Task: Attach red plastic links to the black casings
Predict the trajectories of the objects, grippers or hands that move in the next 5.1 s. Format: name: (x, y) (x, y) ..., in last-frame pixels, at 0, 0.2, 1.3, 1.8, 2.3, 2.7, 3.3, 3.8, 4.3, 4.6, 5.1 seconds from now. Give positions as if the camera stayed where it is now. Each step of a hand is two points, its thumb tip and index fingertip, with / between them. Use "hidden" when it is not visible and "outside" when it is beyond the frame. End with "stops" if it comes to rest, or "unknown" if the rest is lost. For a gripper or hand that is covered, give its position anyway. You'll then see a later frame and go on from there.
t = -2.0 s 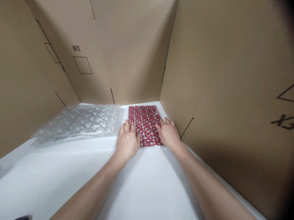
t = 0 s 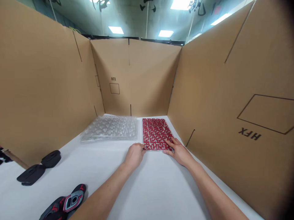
clear plastic tray: (113, 127) (113, 127) (112, 127) (111, 151) (113, 186) (114, 187) (118, 183) (117, 181) stops
left hand: (144, 151)/(147, 151) (145, 150)/(147, 150) (116, 139)/(119, 142) (105, 174)/(110, 164) outside outside outside outside outside outside outside
right hand: (163, 151)/(165, 140) (164, 151)/(166, 140) (150, 150)/(147, 147) (136, 176)/(133, 182) unknown

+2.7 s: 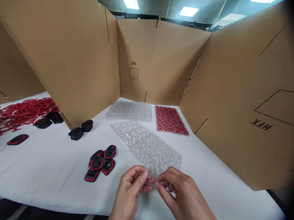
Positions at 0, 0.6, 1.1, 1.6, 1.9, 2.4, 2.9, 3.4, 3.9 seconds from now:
left hand: (149, 172)/(147, 175) (146, 170)/(143, 175) (144, 168)/(145, 173) (144, 166)/(145, 173) (145, 166)/(146, 174) (146, 166)/(145, 174) (145, 166)/(146, 173) (146, 166)/(147, 173) (148, 166)/(145, 173)
right hand: (158, 182)/(157, 186) (151, 177)/(153, 184) (152, 174)/(156, 180) (153, 173)/(151, 176) (151, 170)/(152, 176) (151, 171)/(152, 177) (157, 168)/(157, 177) (158, 167)/(155, 176) (152, 171)/(153, 176)

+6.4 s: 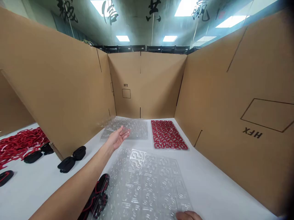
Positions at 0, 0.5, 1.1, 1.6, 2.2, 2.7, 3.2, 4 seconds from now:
left hand: (123, 127)/(126, 128) (128, 131)/(129, 132) (131, 168)/(132, 158) (121, 163)/(121, 158) (99, 206)/(101, 177) (95, 186)/(99, 170) (127, 167)/(127, 160) (126, 164)/(127, 159)

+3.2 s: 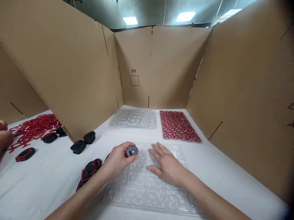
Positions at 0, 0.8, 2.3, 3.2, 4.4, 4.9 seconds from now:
clear plastic tray: (151, 176) (155, 173) (151, 179) (157, 172) stops
black key fob casing: (131, 151) (133, 151) (136, 151) (136, 154) (135, 154) (129, 144)
left hand: (136, 154)/(136, 148) (135, 151)/(136, 147) (134, 154)/(138, 151) (134, 155)/(138, 152) (136, 153)/(137, 153) (136, 142)/(134, 142)
right hand: (149, 169)/(149, 150) (158, 166)/(162, 150) (157, 156)/(159, 150) (173, 142)/(171, 132) (167, 144)/(170, 151) (159, 156)/(157, 151)

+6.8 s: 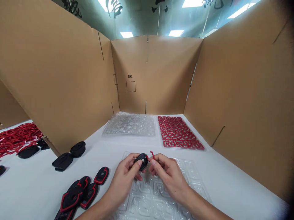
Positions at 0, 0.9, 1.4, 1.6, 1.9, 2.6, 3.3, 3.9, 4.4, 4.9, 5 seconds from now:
black key fob casing: (142, 161) (131, 161) (136, 161) (140, 161) (142, 167) (145, 169) (142, 163) (146, 163) (144, 163) (146, 175) (146, 176)
red plastic link: (152, 156) (137, 164) (141, 163) (144, 163) (148, 170) (157, 165) (150, 167) (153, 163) (155, 164) stops
left hand: (145, 161)/(146, 160) (139, 157)/(137, 159) (144, 157)/(141, 159) (147, 157)/(145, 153) (149, 169)/(149, 161) (150, 171)/(156, 167) (147, 164)/(152, 160) (149, 168)/(153, 156) (142, 166)/(150, 156) (153, 183)/(151, 170) (151, 182)/(149, 170)
right hand: (151, 160)/(147, 168) (150, 162)/(147, 164) (154, 155)/(153, 156) (155, 161)/(153, 162) (149, 179)/(150, 174) (158, 171)/(154, 170) (152, 175)/(153, 178) (157, 167)/(153, 171) (156, 169)/(153, 173) (160, 168)/(152, 169) (160, 171)/(150, 170)

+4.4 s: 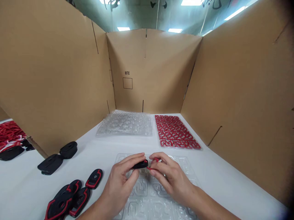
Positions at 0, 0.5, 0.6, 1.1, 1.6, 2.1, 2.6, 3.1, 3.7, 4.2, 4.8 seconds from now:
black key fob casing: (140, 164) (143, 177) (142, 179) (145, 177) (146, 174) (148, 177) (147, 177) (143, 168) (141, 168) (140, 165) (140, 164)
left hand: (138, 168)/(146, 157) (150, 186)/(148, 172) (147, 185)/(146, 172) (154, 189)/(153, 171) (153, 186)/(153, 164) (156, 193)/(151, 168) (155, 191)/(150, 167) (146, 172)/(147, 156) (139, 163)/(147, 161) (145, 164)/(150, 159) (143, 162)/(147, 161)
right hand: (153, 171)/(150, 175) (157, 170)/(148, 171) (156, 173)/(146, 172) (158, 175)/(147, 170) (158, 173)/(147, 167) (158, 173)/(146, 169) (158, 172)/(146, 168) (150, 173)/(150, 178) (151, 173)/(150, 176) (150, 173)/(148, 174) (152, 171)/(150, 169)

